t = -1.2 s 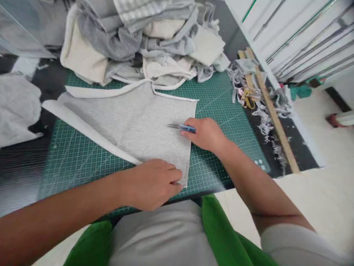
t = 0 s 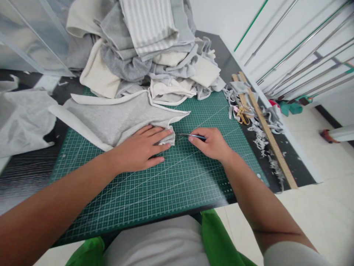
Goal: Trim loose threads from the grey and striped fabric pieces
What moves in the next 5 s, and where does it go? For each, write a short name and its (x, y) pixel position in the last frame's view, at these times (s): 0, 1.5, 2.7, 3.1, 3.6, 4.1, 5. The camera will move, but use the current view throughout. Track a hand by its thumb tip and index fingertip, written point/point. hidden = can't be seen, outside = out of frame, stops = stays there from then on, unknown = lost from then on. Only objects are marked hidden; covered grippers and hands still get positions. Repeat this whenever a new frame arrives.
blue thread snips: (193, 136) (188, 143) stops
right hand: (189, 138)/(190, 140) (183, 141)/(191, 148) (183, 141)/(192, 147) (184, 140)/(191, 146) stops

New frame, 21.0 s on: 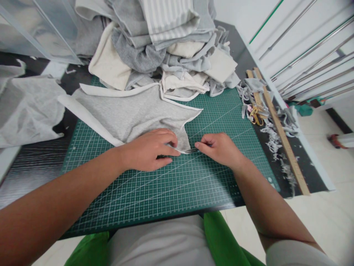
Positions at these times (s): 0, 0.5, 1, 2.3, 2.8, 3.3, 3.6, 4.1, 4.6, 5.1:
blue thread snips: (199, 146) (198, 148) (197, 149) (195, 149) stops
right hand: (195, 144)/(204, 151) (195, 145)/(202, 152) (193, 147)/(200, 153) (191, 147)/(198, 153) stops

